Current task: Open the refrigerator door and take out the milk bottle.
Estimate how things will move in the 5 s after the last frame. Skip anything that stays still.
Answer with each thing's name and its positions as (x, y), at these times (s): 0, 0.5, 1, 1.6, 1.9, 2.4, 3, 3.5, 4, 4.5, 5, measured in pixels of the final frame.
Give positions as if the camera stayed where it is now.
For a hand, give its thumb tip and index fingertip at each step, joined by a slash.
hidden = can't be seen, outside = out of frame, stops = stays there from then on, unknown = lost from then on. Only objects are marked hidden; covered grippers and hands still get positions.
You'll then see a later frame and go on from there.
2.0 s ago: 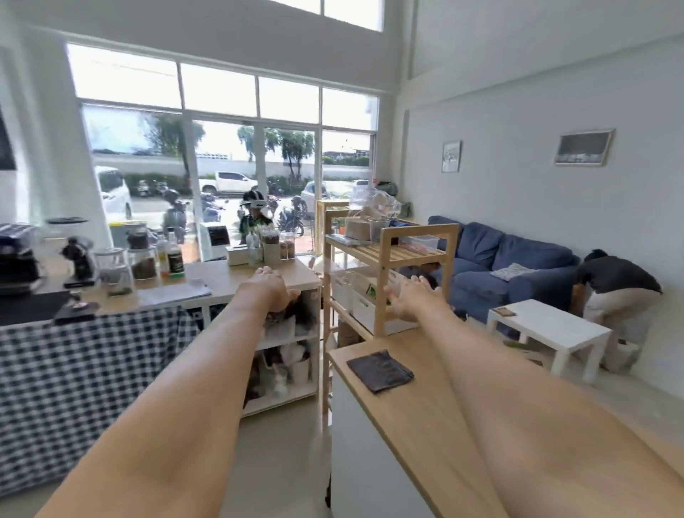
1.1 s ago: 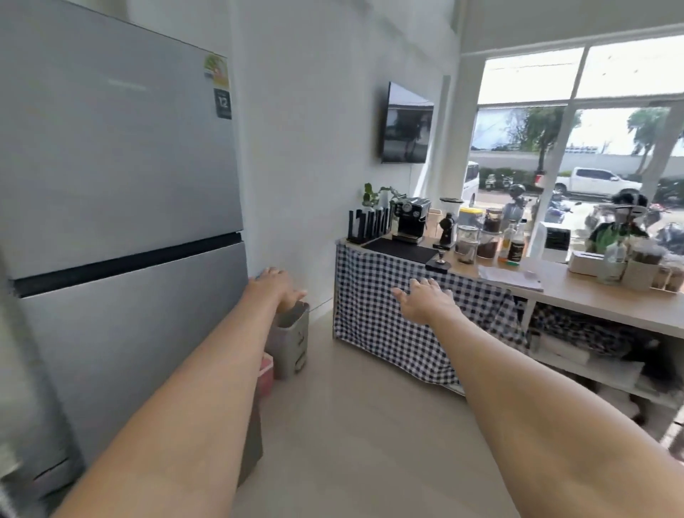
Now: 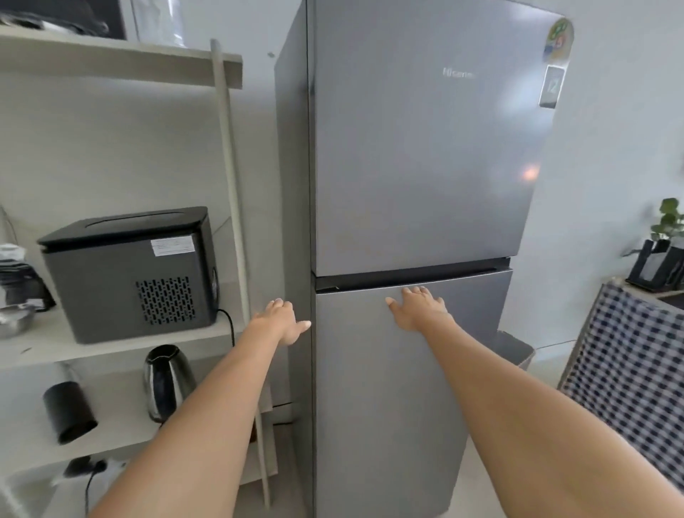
grey lower refrigerator door: (390, 395) (390, 395) (396, 373) (410, 389) (421, 414) (468, 447) (572, 458) (596, 442) (587, 440) (576, 431) (576, 431)
left hand: (307, 321)/(284, 301) (329, 312)/(307, 304) (337, 327)/(315, 319) (354, 352)/(331, 337) (380, 388)/(354, 354) (498, 476)/(465, 439) outside/(672, 504) outside outside (575, 507)/(561, 458) (495, 461)/(488, 419)
right hand: (390, 299)/(406, 291) (373, 296)/(377, 285) (373, 291)/(373, 288) (386, 304)/(384, 298) (419, 321)/(414, 316) (515, 341)/(527, 376) outside outside outside outside outside

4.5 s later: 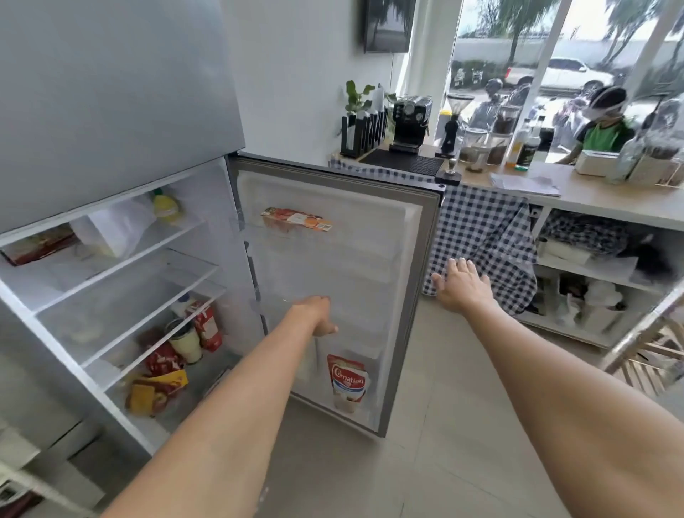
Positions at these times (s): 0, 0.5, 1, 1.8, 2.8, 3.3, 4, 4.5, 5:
plastic milk bottle: (308, 361) (308, 361) (308, 361) (308, 361) (293, 353) (267, 362) (247, 332) (267, 314) (369, 313)
blue bottle cap: (296, 335) (296, 335) (296, 335) (296, 335) (280, 330) (250, 337) (232, 291) (261, 254) (381, 238)
left hand: (337, 325)/(324, 299) (285, 331)/(271, 303) (268, 351)/(259, 330) (271, 363)/(265, 353) (284, 358)/(292, 362) (267, 369)/(273, 372) (236, 349)/(240, 360) (250, 331)/(257, 345) (342, 334)/(352, 355)
right hand: (436, 273)/(453, 258) (363, 327)/(379, 317) (317, 357)/(328, 347) (297, 352)/(309, 350) (289, 347)/(290, 343) (261, 348)/(260, 351) (248, 292)/(258, 308) (279, 265)/(290, 281) (394, 260)/(406, 280)

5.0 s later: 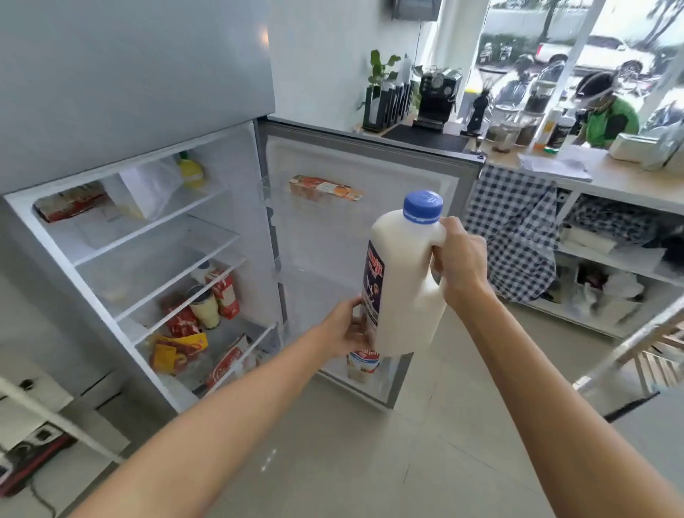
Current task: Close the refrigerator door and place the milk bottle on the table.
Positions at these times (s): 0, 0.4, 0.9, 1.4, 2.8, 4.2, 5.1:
grey lower refrigerator door: (347, 256) (347, 256) (347, 256) (387, 244) (290, 306) (201, 290) (238, 273)
plastic milk bottle: (404, 281) (520, 262) (558, 221) (571, 214) (384, 287) (258, 270) (454, 311)
blue bottle cap: (423, 205) (555, 186) (599, 140) (600, 138) (379, 215) (241, 201) (478, 247)
left hand: (373, 301)/(381, 323) (479, 281)/(486, 303) (514, 242)/(514, 260) (475, 197)/(477, 181) (256, 278)/(247, 240) (153, 236)/(118, 210) (427, 326)/(421, 336)
right hand: (438, 226)/(450, 247) (578, 210)/(593, 228) (621, 162)/(633, 173) (614, 157)/(623, 167) (393, 228)/(409, 238) (268, 217)/(284, 222) (495, 267)/(510, 276)

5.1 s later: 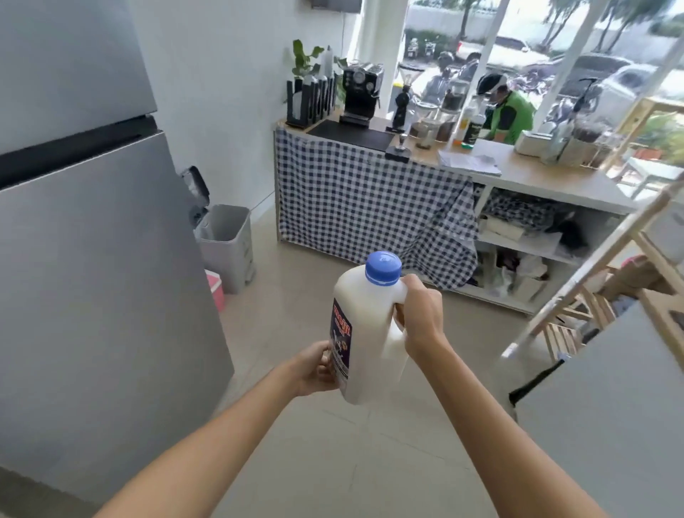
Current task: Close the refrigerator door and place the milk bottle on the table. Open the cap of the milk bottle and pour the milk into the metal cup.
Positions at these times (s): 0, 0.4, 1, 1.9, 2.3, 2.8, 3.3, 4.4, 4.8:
plastic milk bottle: (367, 332) (584, 395) outside outside hidden hidden hidden hidden hidden
blue bottle cap: (383, 266) (628, 328) outside hidden hidden hidden hidden hidden hidden
left hand: (344, 349)/(337, 362) (524, 388)/(519, 408) outside outside outside outside unknown
right hand: (399, 287)/(413, 298) (665, 358)/(653, 368) outside unknown

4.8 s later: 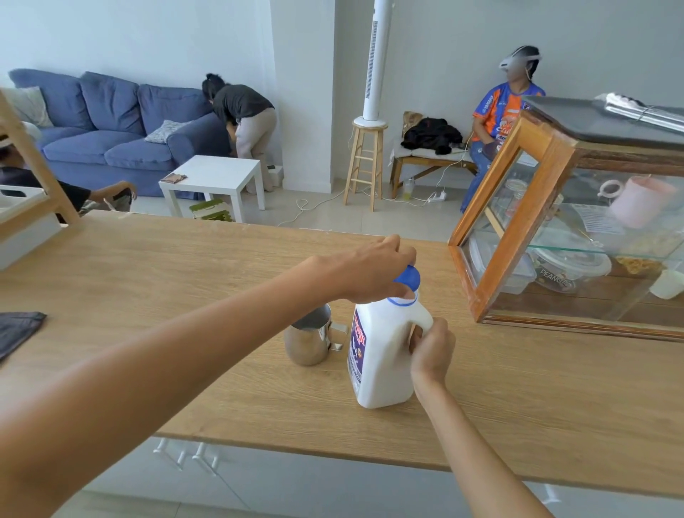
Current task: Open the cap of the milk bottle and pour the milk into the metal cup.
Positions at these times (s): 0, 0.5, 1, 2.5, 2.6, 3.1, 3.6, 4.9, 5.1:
plastic milk bottle: (385, 347) (386, 344) (383, 344) (392, 357) (392, 356) (397, 353) stops
blue bottle cap: (407, 279) (300, 292) (271, 361) stops
left hand: (414, 285)/(412, 258) (313, 303)/(306, 279) (276, 368)/(266, 350) (260, 339)/(256, 317) stops
right hand: (432, 326)/(423, 334) (431, 323)/(424, 336) (437, 318)/(424, 322) (394, 289)/(395, 320) (389, 285)/(392, 317) (377, 281)/(388, 313) stops

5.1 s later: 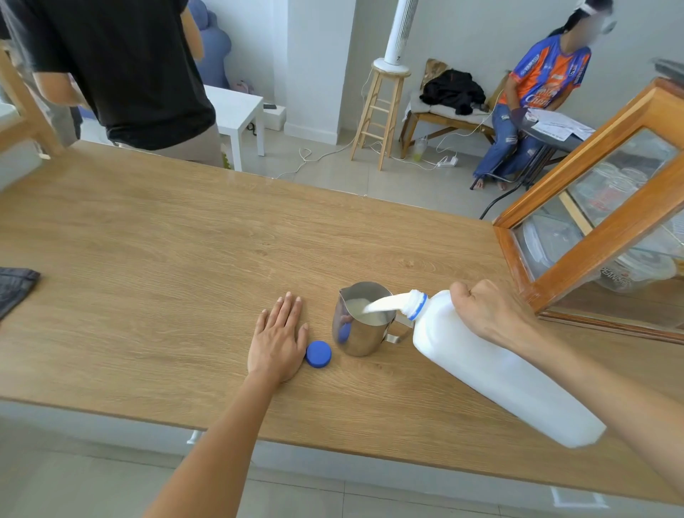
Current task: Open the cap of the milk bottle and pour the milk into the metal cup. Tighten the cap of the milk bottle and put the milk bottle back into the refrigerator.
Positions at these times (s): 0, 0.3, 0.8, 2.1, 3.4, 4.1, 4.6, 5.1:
plastic milk bottle: (500, 368) (502, 369) (502, 370) (483, 359) (457, 350) (461, 355) (461, 360) (469, 366)
blue bottle cap: (318, 354) (318, 354) (318, 354) (318, 354) (318, 354) (320, 347) (478, 288) (519, 298)
left hand: (304, 322)/(295, 293) (304, 322)/(295, 293) (304, 321)/(295, 292) (305, 322)/(295, 294) (305, 322)/(296, 297) (325, 353)/(321, 330) (498, 308)/(485, 275) (542, 321)/(519, 285)
right hand: (462, 280)/(480, 314) (461, 281)/(478, 314) (461, 281)/(479, 315) (474, 275)/(483, 306) (523, 342)/(520, 348) (522, 340)/(523, 351) (513, 340)/(514, 352) (524, 340)/(529, 359)

